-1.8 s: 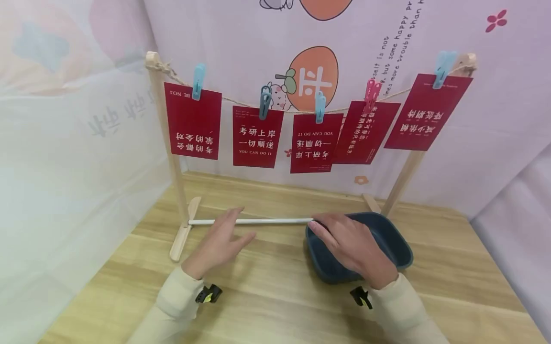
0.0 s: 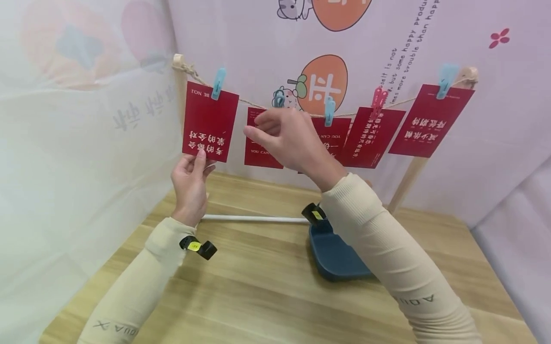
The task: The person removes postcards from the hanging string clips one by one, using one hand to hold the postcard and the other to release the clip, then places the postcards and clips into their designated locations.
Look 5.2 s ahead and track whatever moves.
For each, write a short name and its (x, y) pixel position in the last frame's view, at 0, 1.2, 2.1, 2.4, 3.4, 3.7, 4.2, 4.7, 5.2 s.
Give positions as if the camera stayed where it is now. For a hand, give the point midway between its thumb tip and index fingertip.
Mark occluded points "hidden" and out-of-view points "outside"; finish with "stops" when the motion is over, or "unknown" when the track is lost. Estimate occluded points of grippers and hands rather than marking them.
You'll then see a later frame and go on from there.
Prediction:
red postcard with white Chinese text: (210, 122) (207, 123) (206, 123) (207, 121) (212, 131) (213, 135) (212, 145) (213, 156) (214, 168)
light blue clothespin: (219, 83) (220, 86) (217, 88) (220, 84) (226, 80) (232, 96) (251, 124) (275, 149) (295, 170)
left hand: (209, 150) (205, 150) (203, 150) (203, 150) (205, 155) (206, 158) (205, 167) (203, 175) (199, 180)
right hand: (255, 129) (229, 78) (218, 73) (222, 67) (223, 69) (229, 85) (249, 117) (272, 142) (294, 163)

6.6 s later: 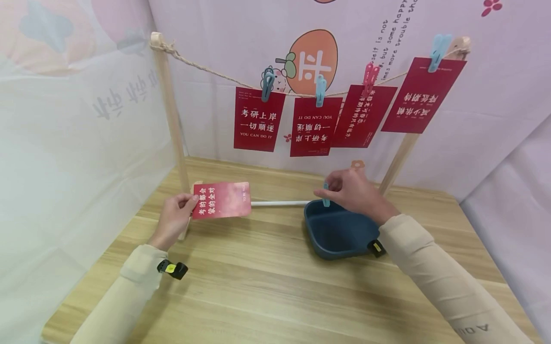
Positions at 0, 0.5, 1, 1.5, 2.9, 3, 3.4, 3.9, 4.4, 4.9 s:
red postcard with white Chinese text: (221, 201) (220, 213) (220, 218) (217, 222) (215, 228) stops
light blue clothespin: (326, 196) (329, 204) (330, 212) (328, 217) (322, 226) (322, 226) (322, 228) stops
left hand: (203, 197) (204, 207) (205, 212) (203, 216) (198, 226) (198, 226) (197, 222) (200, 220) (211, 214) (219, 200)
right hand: (325, 191) (327, 202) (327, 209) (326, 216) (324, 227) (324, 227) (326, 227) (328, 223) (331, 217) (332, 204)

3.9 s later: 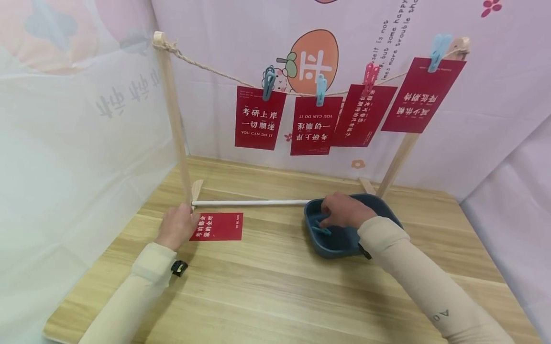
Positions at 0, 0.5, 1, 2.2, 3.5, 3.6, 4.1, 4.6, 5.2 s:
left hand: (201, 218) (212, 212) (220, 198) (232, 168) (240, 152) (241, 151) (243, 145) stops
right hand: (328, 222) (331, 215) (332, 203) (320, 159) (293, 120) (292, 116) (288, 103) (284, 94) (274, 74)

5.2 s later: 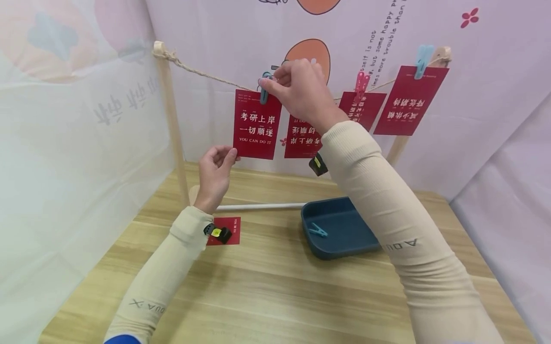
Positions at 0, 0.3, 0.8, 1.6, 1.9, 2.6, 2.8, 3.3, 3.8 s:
red YOU CAN DO IT postcard: (257, 125) (258, 124) (257, 124) (259, 124) (258, 125) (258, 129) (258, 129) (259, 132) (257, 138)
dark teal clothespin: (265, 90) (265, 89) (264, 88) (270, 77) (271, 78) (277, 93) (280, 98) (286, 114) (298, 133)
left hand: (240, 149) (241, 149) (241, 149) (242, 148) (241, 150) (241, 152) (241, 153) (243, 156) (243, 163)
right hand: (270, 82) (267, 82) (266, 81) (275, 61) (275, 61) (279, 82) (281, 87) (288, 105) (301, 126)

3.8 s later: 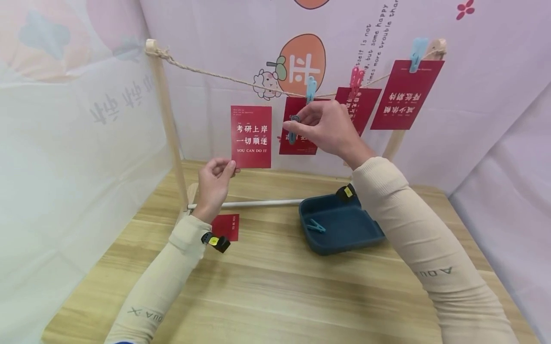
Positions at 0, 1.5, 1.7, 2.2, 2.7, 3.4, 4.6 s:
red YOU CAN DO IT postcard: (251, 137) (252, 159) (253, 161) (257, 168) (263, 179) (267, 197) (269, 219)
dark teal clothespin: (293, 131) (315, 172) (318, 176) (321, 184) (324, 191) (330, 200) (334, 220)
left hand: (239, 162) (239, 179) (240, 180) (238, 183) (240, 184) (244, 189) (252, 205)
right hand: (296, 123) (316, 167) (319, 172) (322, 180) (323, 187) (329, 199) (332, 219)

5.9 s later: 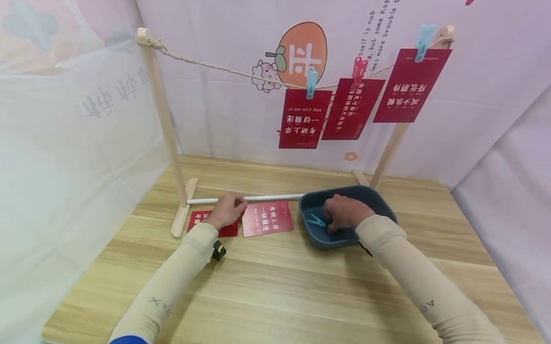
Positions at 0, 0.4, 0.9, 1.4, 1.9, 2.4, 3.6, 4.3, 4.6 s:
left hand: (253, 205) (253, 204) (258, 199) (265, 195) (271, 189) (277, 180) (288, 150) stops
right hand: (334, 227) (335, 227) (330, 211) (327, 202) (328, 196) (330, 188) (326, 163) (327, 133) (326, 111)

